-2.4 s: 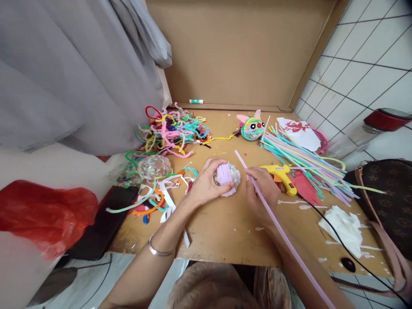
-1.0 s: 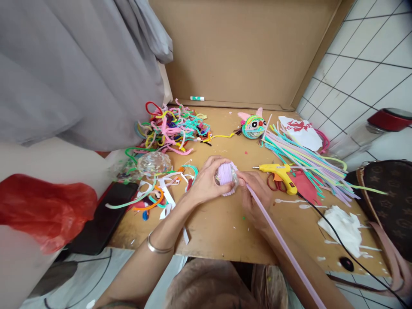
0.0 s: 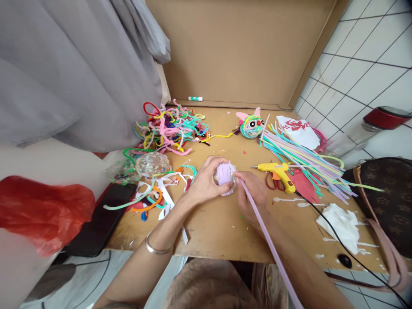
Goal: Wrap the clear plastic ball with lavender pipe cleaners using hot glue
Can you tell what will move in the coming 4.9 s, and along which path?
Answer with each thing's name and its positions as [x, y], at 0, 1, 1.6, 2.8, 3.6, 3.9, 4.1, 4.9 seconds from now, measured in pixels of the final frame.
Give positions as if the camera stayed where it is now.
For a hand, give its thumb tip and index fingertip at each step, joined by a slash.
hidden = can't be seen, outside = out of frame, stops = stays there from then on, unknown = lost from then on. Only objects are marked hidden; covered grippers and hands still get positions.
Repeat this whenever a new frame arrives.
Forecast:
long lavender pipe cleaner: [265, 233] [264, 233] [256, 232] [259, 235] [270, 239] [259, 240] [250, 236] [249, 241]
left hand: [228, 183]/[229, 164] [227, 183]/[225, 164] [226, 184]/[226, 165] [227, 185]/[228, 165] [227, 189]/[228, 164] [227, 187]/[226, 163] [222, 185]/[224, 162] [221, 188]/[224, 164]
right hand: [241, 181]/[233, 177] [240, 181]/[233, 176] [238, 182]/[230, 179] [235, 183]/[227, 179] [234, 183]/[227, 178] [228, 190]/[224, 177] [230, 192]/[224, 182] [226, 193]/[217, 191]

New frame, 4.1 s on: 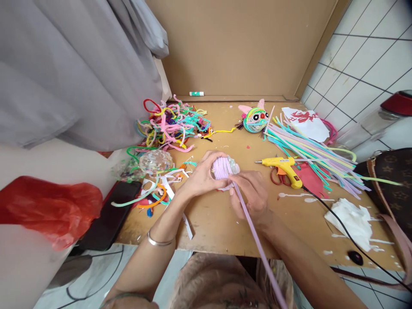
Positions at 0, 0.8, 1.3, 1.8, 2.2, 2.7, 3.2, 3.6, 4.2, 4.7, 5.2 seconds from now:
long lavender pipe cleaner: [254, 233] [254, 238] [254, 240] [223, 230] [223, 226] [225, 224] [225, 225] [225, 222] [227, 232] [232, 232] [237, 234]
yellow hot glue gun: [283, 166] [283, 166] [283, 166] [283, 166] [283, 166] [278, 163] [279, 161] [266, 154] [266, 156] [265, 155] [269, 159]
left hand: [226, 181]/[227, 158] [225, 185]/[227, 160] [219, 174]/[226, 160] [222, 179]/[227, 162] [226, 182]/[229, 164] [224, 177]/[227, 161] [225, 179]/[226, 160] [225, 177]/[225, 159] [220, 174]/[226, 160] [225, 177]/[227, 161] [225, 177]/[226, 160]
right hand: [233, 188]/[227, 178] [229, 190]/[220, 188] [229, 191]/[220, 188] [232, 188]/[220, 184] [241, 175]/[234, 177] [274, 163]/[287, 161] [278, 166]/[292, 164] [260, 161]/[274, 157] [261, 162]/[271, 161] [258, 162]/[268, 160] [267, 163]/[275, 163]

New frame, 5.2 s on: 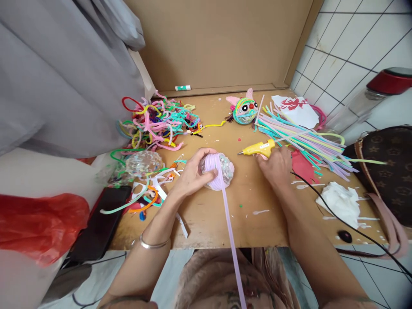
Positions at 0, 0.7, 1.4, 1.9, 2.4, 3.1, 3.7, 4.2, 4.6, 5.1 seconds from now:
long lavender pipe cleaner: [230, 228] [264, 212] [222, 191] stops
yellow hot glue gun: [261, 149] [260, 154] [262, 151] [273, 141] [281, 135] [267, 146] [255, 153] stops
left hand: [216, 172]/[216, 155] [210, 164]/[207, 149] [211, 165]/[213, 151] [221, 173]/[215, 151] [222, 172]/[217, 151] [223, 174]/[218, 152] [225, 179]/[219, 153] stops
right hand: [259, 154]/[267, 153] [247, 181]/[237, 175] [262, 154]/[275, 152] [271, 150]/[284, 146] [281, 144]/[288, 139] [258, 153]/[260, 155] [253, 161]/[255, 157] [252, 161]/[257, 155] [252, 161]/[256, 156] [252, 161]/[256, 162]

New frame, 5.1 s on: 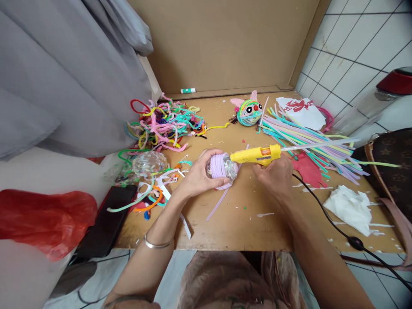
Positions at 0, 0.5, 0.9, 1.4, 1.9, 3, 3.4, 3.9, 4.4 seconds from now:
long lavender pipe cleaner: [226, 192] [226, 192] [226, 192] [226, 192] [226, 192] [226, 177] [319, 213] [249, 219] [248, 219]
yellow hot glue gun: [257, 155] [257, 155] [259, 155] [258, 154] [277, 145] [277, 148] stops
left hand: [228, 180]/[223, 154] [229, 181]/[223, 154] [228, 181]/[223, 154] [228, 181]/[223, 154] [228, 179]/[222, 153] [223, 172]/[216, 151] [226, 175]/[218, 152] stops
right hand: [257, 162]/[260, 163] [257, 162]/[260, 162] [257, 162]/[260, 162] [257, 163]/[260, 164] [273, 150]/[280, 152] [257, 156]/[248, 157] [269, 147]/[260, 138] [234, 198]/[232, 191] [234, 195]/[231, 190]

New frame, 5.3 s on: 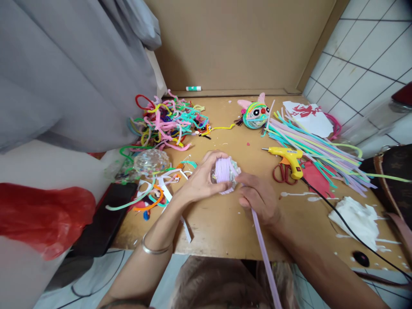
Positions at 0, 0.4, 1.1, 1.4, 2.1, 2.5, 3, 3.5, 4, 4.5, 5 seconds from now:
long lavender pipe cleaner: [259, 232] [272, 230] [278, 231] [281, 232] [282, 234] [281, 235] [282, 234] [284, 236] [283, 236] stops
right hand: [242, 203]/[237, 198] [247, 195]/[235, 180] [238, 181]/[231, 174] stops

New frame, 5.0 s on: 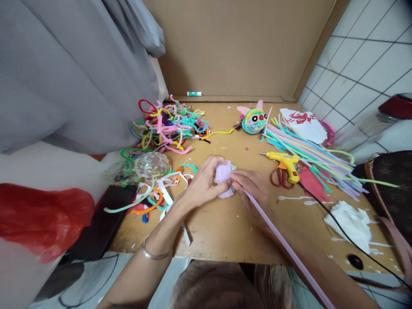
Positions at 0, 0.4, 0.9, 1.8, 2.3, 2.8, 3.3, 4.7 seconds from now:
left hand: [227, 180]/[228, 166] [226, 181]/[231, 165] [227, 182]/[228, 165] [232, 195]/[231, 166] [226, 181]/[231, 166] [228, 179]/[231, 166] [227, 179]/[230, 166] [231, 187]/[228, 164]
right hand: [234, 184]/[228, 177] [234, 183]/[227, 177] [235, 183]/[228, 178] [235, 184]/[228, 177] [236, 188]/[228, 178] [237, 185]/[233, 184] [233, 190]/[232, 180] [235, 187]/[230, 186]

